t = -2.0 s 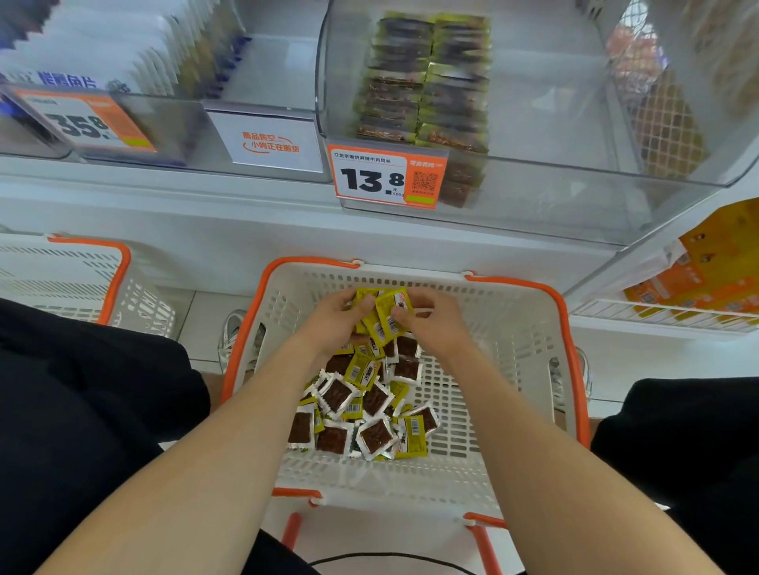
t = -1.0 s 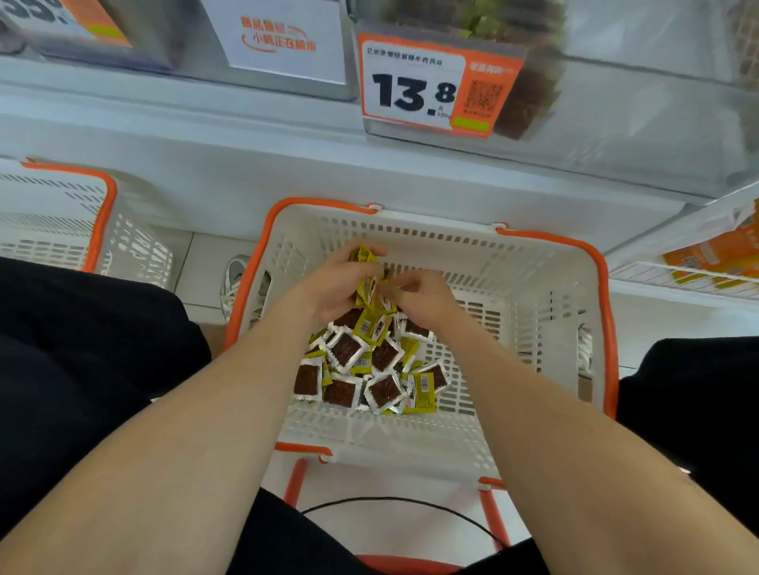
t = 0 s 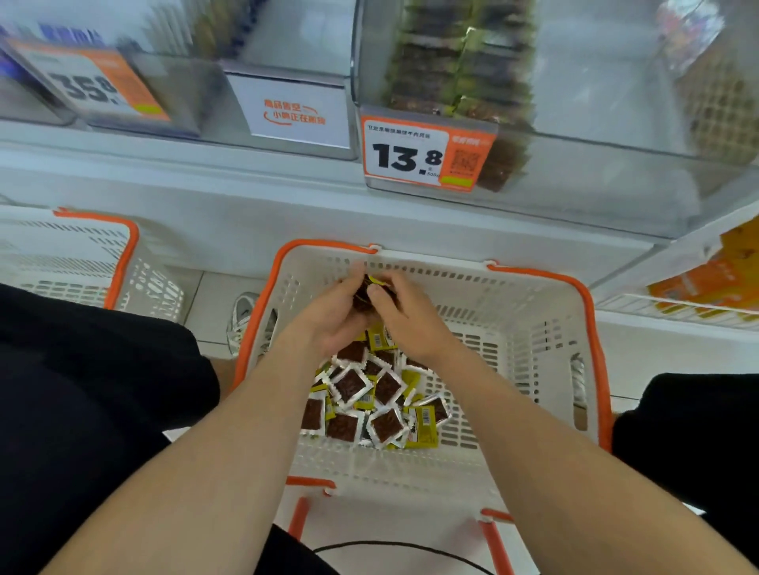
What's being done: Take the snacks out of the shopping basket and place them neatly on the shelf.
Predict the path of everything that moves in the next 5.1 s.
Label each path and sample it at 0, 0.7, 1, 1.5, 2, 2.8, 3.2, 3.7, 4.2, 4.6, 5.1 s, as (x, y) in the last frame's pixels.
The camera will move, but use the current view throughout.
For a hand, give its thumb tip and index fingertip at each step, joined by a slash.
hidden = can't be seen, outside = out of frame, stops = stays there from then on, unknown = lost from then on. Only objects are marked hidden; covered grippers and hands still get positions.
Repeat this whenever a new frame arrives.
stack of yellow snack packets: (372, 292) (395, 250) (488, 120) outside (614, 91) (539, 142) (520, 156) (511, 164) (500, 168) (496, 180) (496, 180)
left hand: (360, 266)/(384, 274) (393, 214)/(443, 237) (440, 51)/(511, 169) outside (541, 126)/(561, 88) (487, 122)/(498, 115) (489, 106)/(498, 109) (501, 150)/(504, 130) (502, 128)/(507, 117) (521, 125)/(512, 110) (511, 105)/(484, 41)
right hand: (372, 287)/(367, 280) (405, 281)/(405, 225) (492, 153)/(505, 57) outside (626, 82)/(623, 41) (547, 158)/(537, 106) (526, 158)/(516, 130) (532, 172)/(546, 158) (512, 175)/(533, 147) (571, 117)/(566, 122) outside/(522, 11)

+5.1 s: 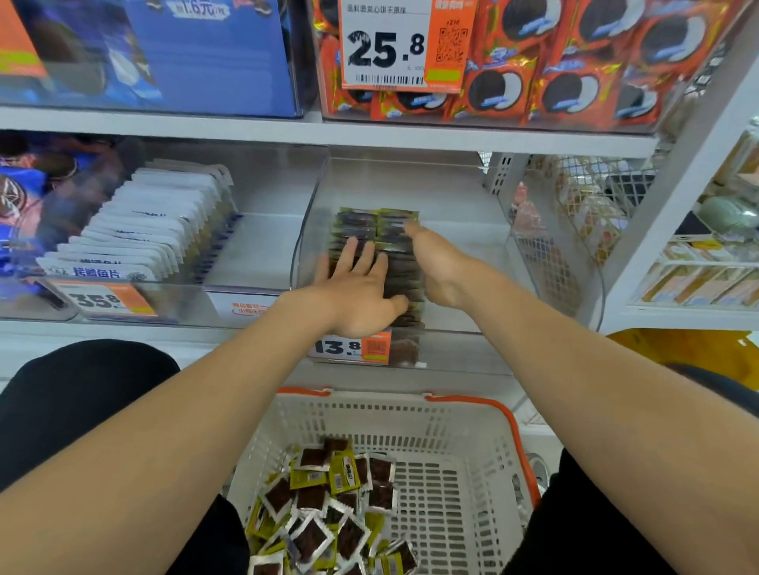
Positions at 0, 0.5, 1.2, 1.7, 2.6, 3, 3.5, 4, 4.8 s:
stack of yellow snack packets: hidden hidden hidden hidden (313, 482) (343, 470) (337, 466) (340, 476) (309, 529)
left hand: (404, 296)/(384, 253) (389, 274)/(389, 267) (297, 536)/(317, 479) outside/(322, 517) (304, 473)/(307, 469) (330, 445)/(336, 457) (329, 455)/(337, 444) (330, 464)/(340, 462) (304, 546)/(310, 513)
right hand: (403, 225)/(408, 232) (420, 247)/(412, 243) (393, 501)/(393, 513) outside/(346, 504) (354, 493)/(364, 481) (352, 477)/(356, 453) (354, 489)/(356, 436) (358, 481)/(356, 446) (347, 554)/(373, 534)

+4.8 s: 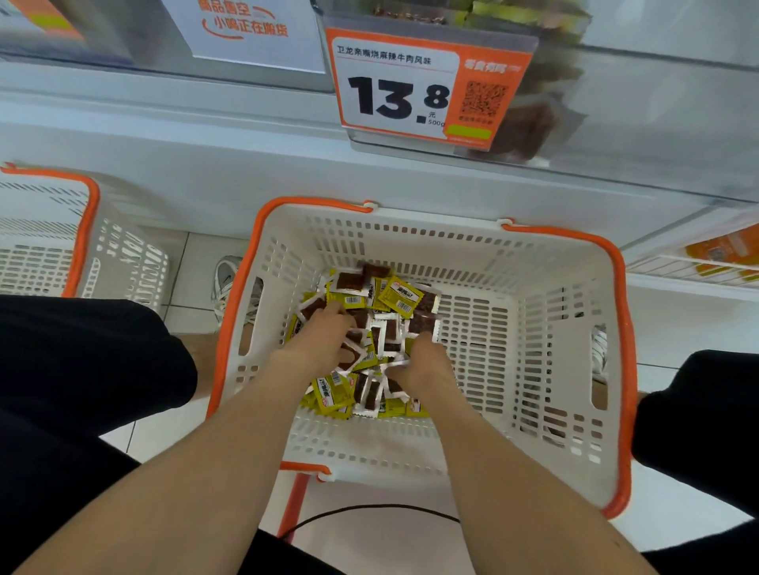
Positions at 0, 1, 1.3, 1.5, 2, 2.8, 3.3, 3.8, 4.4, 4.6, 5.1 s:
stack of yellow snack packets: (349, 345) (386, 269) (381, 263) (404, 133) outside outside outside outside outside outside outside
left hand: (344, 359)/(349, 332) (372, 251)/(408, 254) (341, 171)/(406, 225) (364, 91)/(431, 205) unknown
right hand: (387, 370)/(414, 357) (379, 261)/(402, 233) (369, 266)/(395, 227) (389, 176)/(419, 67) unknown

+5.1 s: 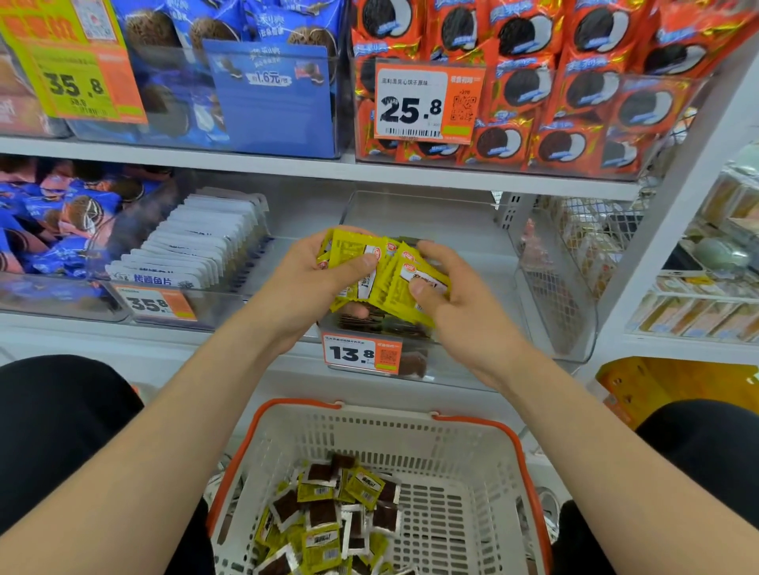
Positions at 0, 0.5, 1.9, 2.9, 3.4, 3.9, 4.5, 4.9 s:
stack of yellow snack packets: (382, 275) (391, 270) (411, 262) (400, 273) (418, 283) (460, 260) (450, 263) (448, 264)
left hand: (372, 259)/(376, 249) (380, 242)/(392, 250) (387, 244)/(401, 235) (406, 278)/(425, 269) (427, 266)/(439, 269) (437, 283)/(427, 251) (438, 287)/(426, 251) (438, 290)/(427, 251)
right hand: (414, 282)/(414, 247) (422, 266)/(406, 251) (436, 256)/(421, 252) (427, 335)/(432, 221) (435, 296)/(435, 241) (463, 265)/(474, 252) (441, 261)/(473, 256) (455, 257)/(469, 267)

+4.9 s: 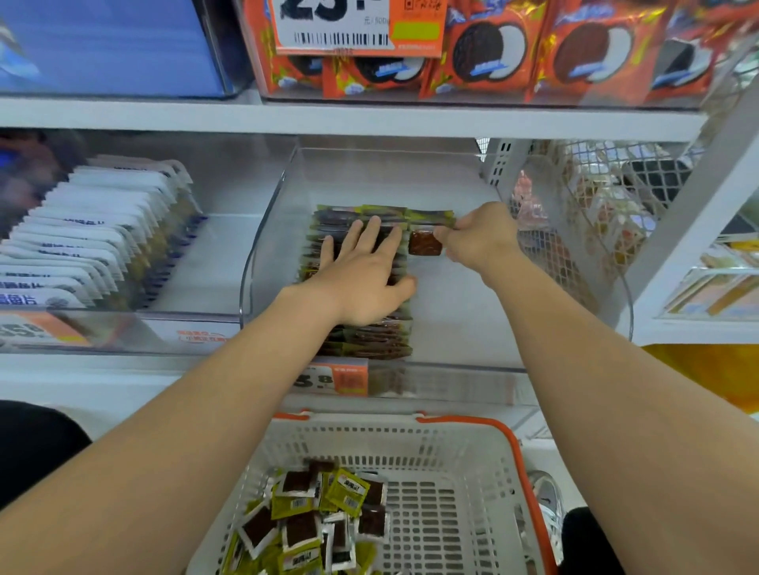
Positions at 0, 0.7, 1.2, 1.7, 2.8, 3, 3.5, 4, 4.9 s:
stack of yellow snack packets: hidden hidden hidden outside (343, 487) (334, 480) (337, 471) (324, 478) (307, 493)
left hand: (413, 276)/(398, 224) (392, 285)/(404, 269) (306, 489)/(310, 495) outside (322, 492)/(317, 485) (310, 464)/(326, 467) (325, 471)/(331, 459) (326, 471)/(332, 462) (320, 480)/(306, 478)
right hand: (434, 229)/(452, 240) (448, 231)/(420, 245) (379, 489)/(373, 492) outside (362, 482)/(357, 478) (342, 483)/(341, 486) (364, 459)/(359, 445) (345, 468)/(358, 454) (304, 508)/(325, 522)

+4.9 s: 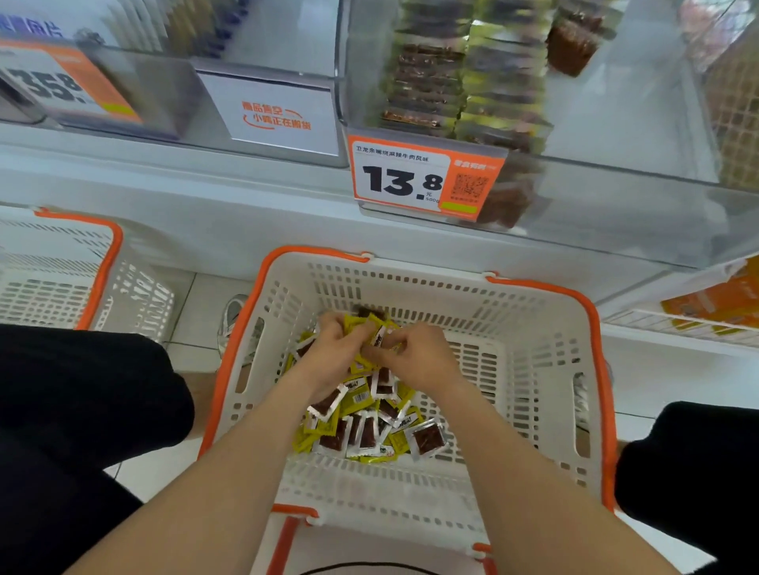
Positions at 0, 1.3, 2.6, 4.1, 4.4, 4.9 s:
stack of yellow snack packets: (365, 332) (335, 327) (329, 338) (372, 294) (389, 291) (374, 285)
left hand: (380, 322)/(362, 321) (346, 325)/(351, 309) (332, 327)/(341, 319) (391, 287)/(375, 273) (402, 263)/(388, 254) (399, 269)/(384, 257)
right hand: (363, 344)/(380, 360) (410, 354)/(407, 339) (373, 344)/(383, 329) (458, 282)/(455, 302) (419, 295)/(416, 312) (393, 302)/(381, 254)

